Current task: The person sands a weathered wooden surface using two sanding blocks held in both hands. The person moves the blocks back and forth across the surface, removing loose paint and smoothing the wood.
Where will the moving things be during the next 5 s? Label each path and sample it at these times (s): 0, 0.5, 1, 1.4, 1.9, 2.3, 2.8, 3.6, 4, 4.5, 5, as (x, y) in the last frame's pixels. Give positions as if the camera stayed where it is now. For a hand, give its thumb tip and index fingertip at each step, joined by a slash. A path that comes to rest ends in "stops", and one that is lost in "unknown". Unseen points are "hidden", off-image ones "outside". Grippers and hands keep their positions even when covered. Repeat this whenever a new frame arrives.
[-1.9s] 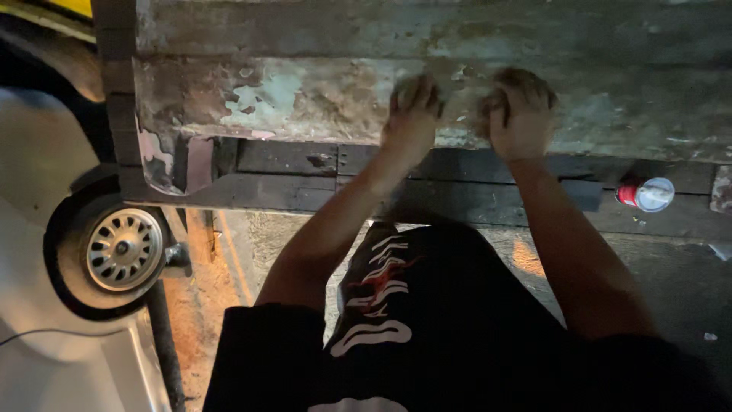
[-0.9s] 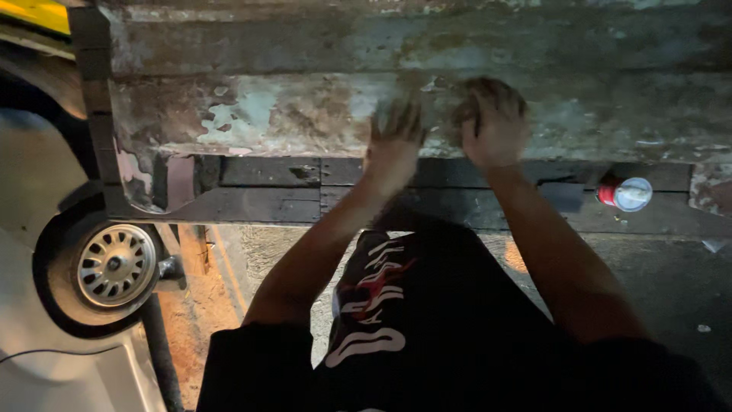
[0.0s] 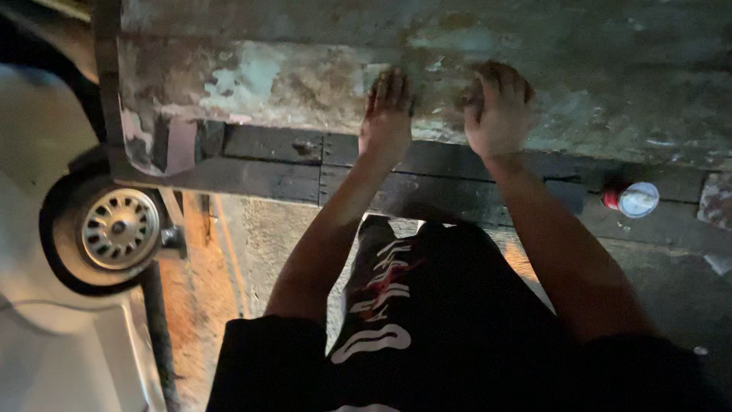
pale gray sandpaper pad: (389, 85) (320, 73) (304, 65) (338, 83) (349, 83) (377, 103) (382, 93) (390, 47) (393, 22) (407, 20) (403, 10)
dark brown sanding sponge: (489, 89) (486, 83) (485, 80) (489, 71) (490, 74) (488, 78) (486, 77) (482, 82) (487, 81) (492, 80) (495, 58)
left hand: (406, 112)/(406, 79) (335, 97)/(334, 61) (327, 87)/(321, 57) (356, 110)/(356, 77) (361, 115)/(375, 83) (388, 134)/(405, 108) (395, 127)/(408, 97) (407, 76)/(411, 42) (416, 54)/(412, 33) (435, 50)/(430, 19) (429, 52)/(423, 12)
right hand: (474, 100)/(480, 71) (480, 93)/(481, 68) (473, 82)/(480, 59) (469, 78)/(484, 57) (474, 72)/(484, 57) (470, 79)/(482, 61) (470, 81)/(478, 63) (472, 86)/(477, 62) (478, 83)/(480, 59) (476, 87)/(483, 62) (461, 79)/(482, 36)

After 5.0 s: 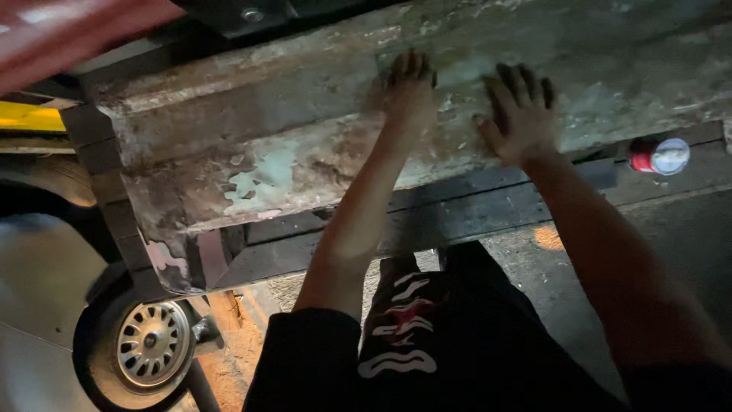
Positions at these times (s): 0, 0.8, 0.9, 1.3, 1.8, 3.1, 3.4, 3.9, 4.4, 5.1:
pale gray sandpaper pad: (405, 66) (404, 111) (402, 93) (407, 114) (414, 103) (411, 81) (422, 110) (414, 94) (399, 80) (387, 141)
dark brown sanding sponge: (510, 94) (494, 90) (496, 84) (493, 89) (491, 89) (493, 82) (492, 83) (491, 81) (494, 77) (497, 82)
left hand: (437, 96)/(423, 63) (426, 129)/(419, 99) (427, 104)/(419, 78) (435, 127)/(432, 98) (441, 118)/(437, 91) (434, 93)/(427, 70) (443, 122)/(440, 93) (436, 107)/(428, 82) (423, 88)/(413, 67) (406, 152)/(403, 128)
right hand: (483, 119)/(492, 77) (467, 99)/(483, 66) (467, 101)/(485, 65) (465, 101)/(483, 66) (469, 102)/(480, 69) (468, 98)/(482, 63) (471, 96)/(483, 57) (467, 92)/(482, 55) (471, 94)/(484, 58) (476, 85)/(483, 58)

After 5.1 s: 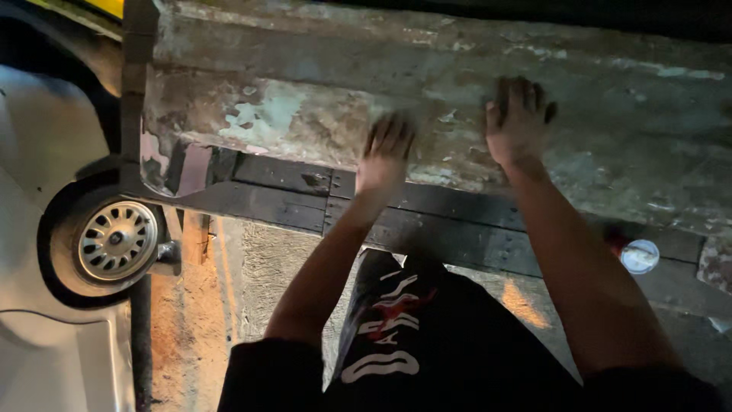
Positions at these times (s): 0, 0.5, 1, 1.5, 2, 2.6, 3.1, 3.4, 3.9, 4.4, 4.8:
pale gray sandpaper pad: (392, 128) (349, 117) (351, 94) (359, 112) (383, 114) (400, 118) (412, 116) (409, 143) (405, 137) (406, 144) (407, 124)
dark brown sanding sponge: (512, 103) (509, 106) (494, 123) (490, 125) stops
left hand: (407, 144)/(411, 121) (365, 133)/(368, 112) (370, 116)/(373, 88) (373, 142)/(380, 115) (387, 146)/(401, 116) (409, 152)/(423, 124) (427, 146)/(434, 119) (418, 170)/(429, 149) (417, 165)/(425, 141) (413, 173)/(424, 152) (418, 158)/(427, 130)
right hand: (491, 100)/(506, 76) (492, 106)/(512, 83) (474, 120)/(495, 101) (471, 126)/(489, 107) (473, 126)/(485, 112) stops

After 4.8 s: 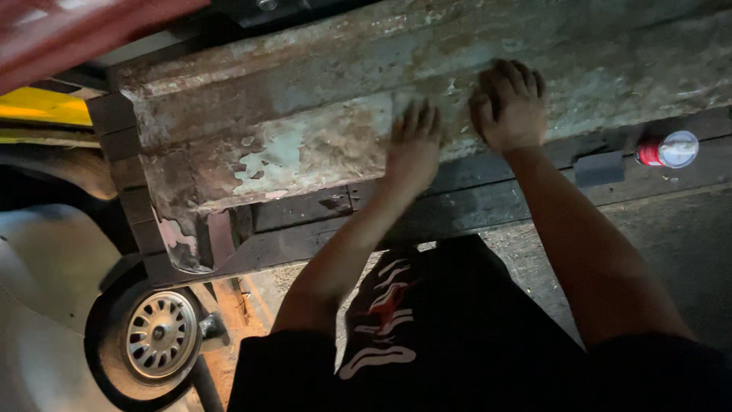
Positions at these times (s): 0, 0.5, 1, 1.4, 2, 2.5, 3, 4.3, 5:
pale gray sandpaper pad: (415, 112) (405, 97) (413, 102) (407, 98) (413, 117) (413, 108) (407, 99) (425, 132) (417, 117)
left hand: (436, 141)/(436, 111) (426, 127)/(426, 101) (445, 116)/(435, 95) (458, 103)/(425, 80) (433, 140)/(430, 106) (436, 119)/(431, 98) (428, 124)/(421, 99) (440, 158)/(446, 122) (445, 137)/(440, 105)
right hand: (484, 97)/(486, 73) (484, 96)/(485, 74) (486, 100)/(487, 77) (485, 107)/(485, 79) (475, 111)/(492, 70) stops

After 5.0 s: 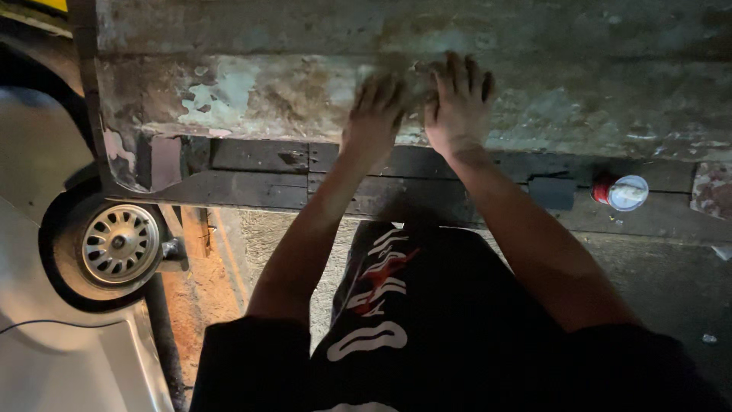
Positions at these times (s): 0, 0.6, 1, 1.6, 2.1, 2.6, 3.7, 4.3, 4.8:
pale gray sandpaper pad: (380, 89) (384, 71) (383, 115) (367, 98) (357, 114) (352, 113) (353, 101) (354, 105) (292, 106)
left hand: (405, 117)/(405, 81) (416, 109)/(410, 74) (401, 140)/(409, 116) (387, 122)/(390, 94) (374, 125)/(381, 103) (346, 141)/(372, 111) (364, 124)/(370, 98) (366, 127)/(372, 101) (301, 129)/(309, 104)
right hand: (433, 96)/(441, 62) (440, 96)/(450, 63) (441, 98)/(454, 65) (443, 92)/(453, 61) (441, 93)/(452, 62) (443, 92)/(451, 59) (424, 80)/(446, 50) (433, 92)/(448, 66) (438, 94)/(450, 63)

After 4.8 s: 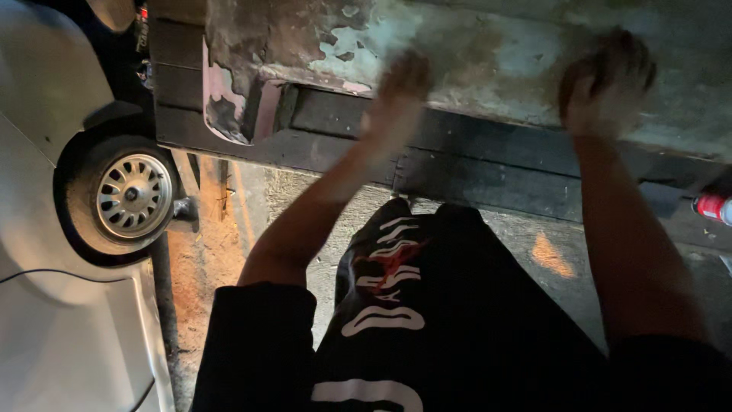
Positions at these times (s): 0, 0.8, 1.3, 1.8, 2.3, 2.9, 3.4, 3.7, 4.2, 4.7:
pale gray sandpaper pad: (406, 69) (339, 62) (364, 48) (372, 53) (361, 58) (354, 60) (359, 55) (360, 55) (357, 53) (369, 52)
dark brown sanding sponge: (597, 69) (600, 68) (504, 49) (473, 50) (470, 59) (464, 62) (457, 53) (453, 47) (456, 64) (455, 63)
left hand: (410, 97)/(425, 69) (358, 79)/(356, 51) (362, 92)/(379, 50) (387, 82)/(387, 45) (376, 85)/(372, 46) (376, 84)/(372, 53) (377, 81)/(374, 54) (374, 93)/(373, 61) (375, 85)/(373, 52) (379, 84)/(385, 54)
right hand: (591, 73)/(608, 41) (595, 67)/(613, 36) (474, 66)/(487, 32) (450, 65)/(459, 33) (445, 76)/(456, 40) (443, 79)/(449, 39) (429, 73)/(435, 33) (428, 75)/(433, 36) (433, 84)/(438, 42) (430, 77)/(438, 45)

